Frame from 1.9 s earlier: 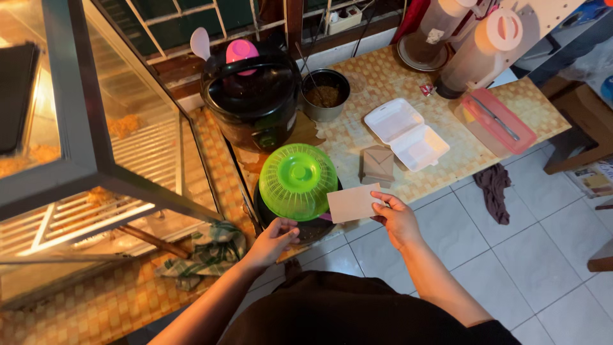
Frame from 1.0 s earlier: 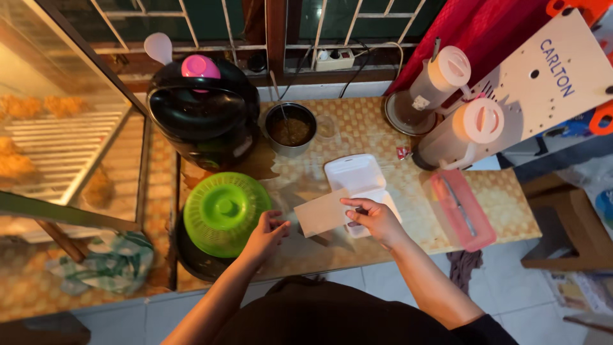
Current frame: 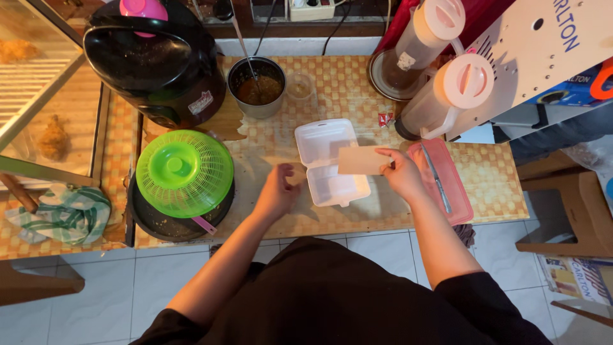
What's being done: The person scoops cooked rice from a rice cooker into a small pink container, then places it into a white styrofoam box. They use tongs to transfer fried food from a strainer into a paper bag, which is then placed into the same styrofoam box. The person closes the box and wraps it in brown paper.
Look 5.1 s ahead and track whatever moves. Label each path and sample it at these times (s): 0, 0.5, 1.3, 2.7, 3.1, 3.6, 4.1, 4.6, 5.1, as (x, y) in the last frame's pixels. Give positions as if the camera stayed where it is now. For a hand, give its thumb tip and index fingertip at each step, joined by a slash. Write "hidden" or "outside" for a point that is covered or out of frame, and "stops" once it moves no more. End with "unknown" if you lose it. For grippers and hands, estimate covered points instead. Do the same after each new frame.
small brown paper sheet: (362, 160) (342, 180) (336, 183) hidden hidden hidden hidden hidden hidden
small pink cup: (143, 11) (143, 11) (143, 11) (143, 11) (159, 18) (159, 18) (151, 18) (125, 119) (105, 138)
white rice paddle: outside outside outside outside outside outside outside outside (117, 4)
left hand: (302, 185)/(291, 169) (274, 199)/(267, 189) (275, 207)/(269, 199) (107, 168)/(109, 161) (47, 129)/(44, 110) (70, 122)/(67, 107) (64, 85)/(36, 63) (46, 94)/(76, 86) (27, 122)/(61, 109)
right hand: (381, 170)/(377, 154) (357, 182)/(352, 171) (324, 211)/(329, 186) (175, 118)/(169, 100) (105, 27)/(113, 2) (102, 21)/(125, 4) outside (95, 53)/(115, 46) (117, 9)/(129, 3)

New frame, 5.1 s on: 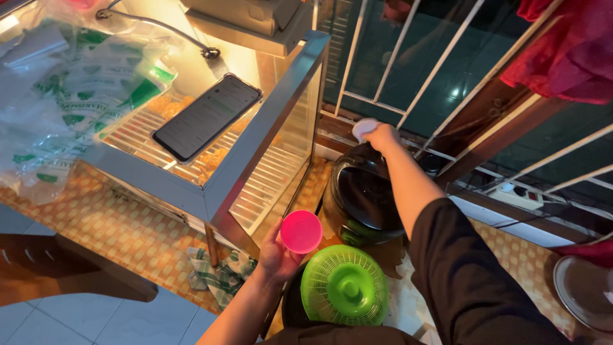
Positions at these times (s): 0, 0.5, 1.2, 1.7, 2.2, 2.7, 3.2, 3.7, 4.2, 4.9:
small pink cup: (301, 232) (311, 223) (292, 246) (318, 244) (327, 235) (326, 225) (315, 207) (338, 183) (367, 179) (309, 200)
white rice paddle: (364, 129) (355, 158) (376, 148) (577, 244) (388, 220) (397, 222) (384, 213) (387, 220) (381, 189) (376, 219)
black rice cooker lid: (372, 188) (372, 188) (378, 192) (488, 215) stops
left hand: (279, 218)/(306, 216) (287, 209)/(312, 207) (269, 236)/(299, 236) (300, 238)/(324, 235) (309, 223)/(332, 229) (311, 205)/(333, 214) (299, 194)/(320, 195) (342, 176)/(341, 165) (357, 165)/(367, 165) (290, 192)/(311, 187)
right hand: (361, 132)/(369, 128) (346, 168)/(372, 167) (369, 163)/(391, 165) (566, 222)/(548, 235) (414, 227)/(408, 222) (414, 222)/(418, 222) (382, 224)/(385, 224) (393, 219)/(398, 219) (390, 215)/(392, 195) (362, 234)/(381, 236)

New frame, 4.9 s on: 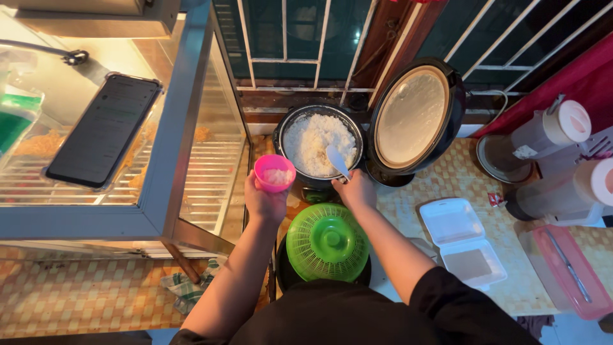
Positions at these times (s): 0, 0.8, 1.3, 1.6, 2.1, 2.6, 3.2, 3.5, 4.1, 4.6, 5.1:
small pink cup: (274, 173) (284, 183) (288, 179) (282, 171) (302, 140) (295, 138) (289, 145) (285, 147) (297, 141) (299, 141) (289, 142)
white rice paddle: (338, 162) (333, 129) (320, 163) (325, 147) (316, 127) (334, 132) (328, 157) (326, 150) (311, 140) (306, 141) (341, 123)
left hand: (253, 170)/(270, 157) (264, 174)/(284, 167) (267, 169)/(287, 163) (263, 160)/(278, 155) (277, 130)/(299, 127) (269, 128)/(292, 121) (262, 131)/(287, 127) (264, 132)/(276, 131) (279, 127)/(292, 129) (281, 127)/(301, 126) (271, 125)/(289, 126)
right hand: (333, 181)/(349, 176) (344, 126)/(344, 123) (333, 159)/(327, 157) (333, 150)/(330, 146) (335, 142)/(327, 127) (356, 140)/(350, 135) (336, 163)/(334, 161) (336, 152)/(336, 148) (329, 152)/(326, 147) (323, 155)/(312, 145) (352, 134)/(352, 120)

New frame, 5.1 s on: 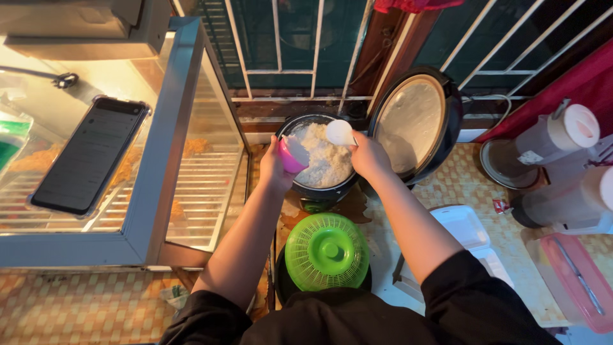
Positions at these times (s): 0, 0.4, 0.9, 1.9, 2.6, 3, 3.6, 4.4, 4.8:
small pink cup: (291, 154) (295, 160) (292, 157) (288, 163) (302, 154) (288, 161) (284, 160) (304, 154) (311, 155)
white rice paddle: (342, 134) (328, 164) (331, 172) (320, 164) (319, 150) (333, 152) (319, 177) (316, 152) (325, 151)
left hand: (273, 137)/(291, 139) (276, 143)/(295, 143) (271, 145)/(291, 138) (265, 153)/(284, 144) (277, 145)/(297, 139) (264, 150)/(283, 143) (262, 150)/(280, 143) (284, 143)/(304, 140) (293, 142)/(312, 137)
right hand: (353, 145)/(353, 131) (343, 170)/(331, 162) (348, 177)/(345, 176) (328, 168)/(327, 172) (344, 175)/(337, 150) (347, 156)/(350, 147) (334, 178)/(333, 178) (332, 185)/(327, 157) (339, 165)/(332, 154)

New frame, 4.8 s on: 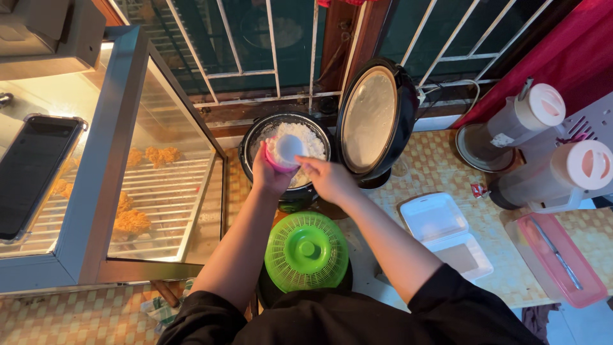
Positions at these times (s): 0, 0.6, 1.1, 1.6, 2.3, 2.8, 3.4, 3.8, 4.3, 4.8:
white rice paddle: (290, 149) (296, 136) (307, 132) (288, 152) (287, 152) (286, 150) (285, 156) (293, 145) (284, 154) (287, 149)
right hand: (305, 163)/(298, 153) (311, 154)/(305, 145) (319, 153)/(313, 145) (297, 170)/(291, 160) (303, 165)/(299, 158) (301, 163)/(298, 158) (304, 173)/(298, 162) (305, 156)/(302, 152) (302, 165)/(295, 156) (303, 159)/(298, 151)

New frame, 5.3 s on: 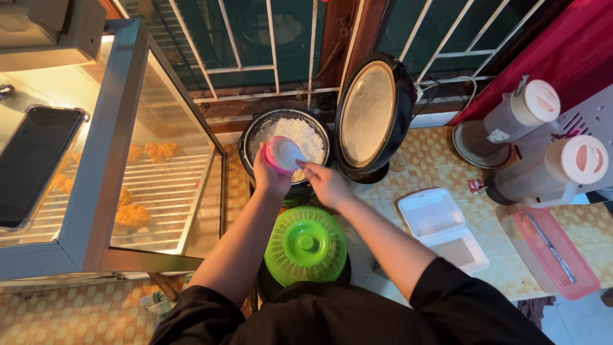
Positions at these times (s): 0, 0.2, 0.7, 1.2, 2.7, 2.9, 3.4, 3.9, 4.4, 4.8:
small pink cup: (282, 155) (268, 162) (271, 215) (273, 232) (234, 235) (233, 230) stops
white rice paddle: (290, 154) (330, 120) (274, 129) (269, 128) (219, 121) (218, 131) (207, 134) (215, 121) (215, 131) (224, 122)
black rice cooker lid: (374, 114) (374, 114) (309, 113) (293, 150) (272, 149) stops
left hand: (262, 144)/(279, 139) (247, 156)/(261, 146) (252, 204)/(268, 196) (252, 220)/(272, 212) (209, 227)/(228, 214) (209, 222)/(230, 210) (211, 219)/(230, 205) (212, 222)/(229, 209) stops
right hand: (303, 171)/(296, 161) (339, 154)/(354, 131) (288, 160)/(306, 116) (283, 147)/(282, 142) (228, 130)/(226, 124) (232, 135)/(227, 128) (219, 141)/(216, 136) (222, 131)/(225, 130) (228, 137)/(223, 132) (239, 129)/(232, 123)

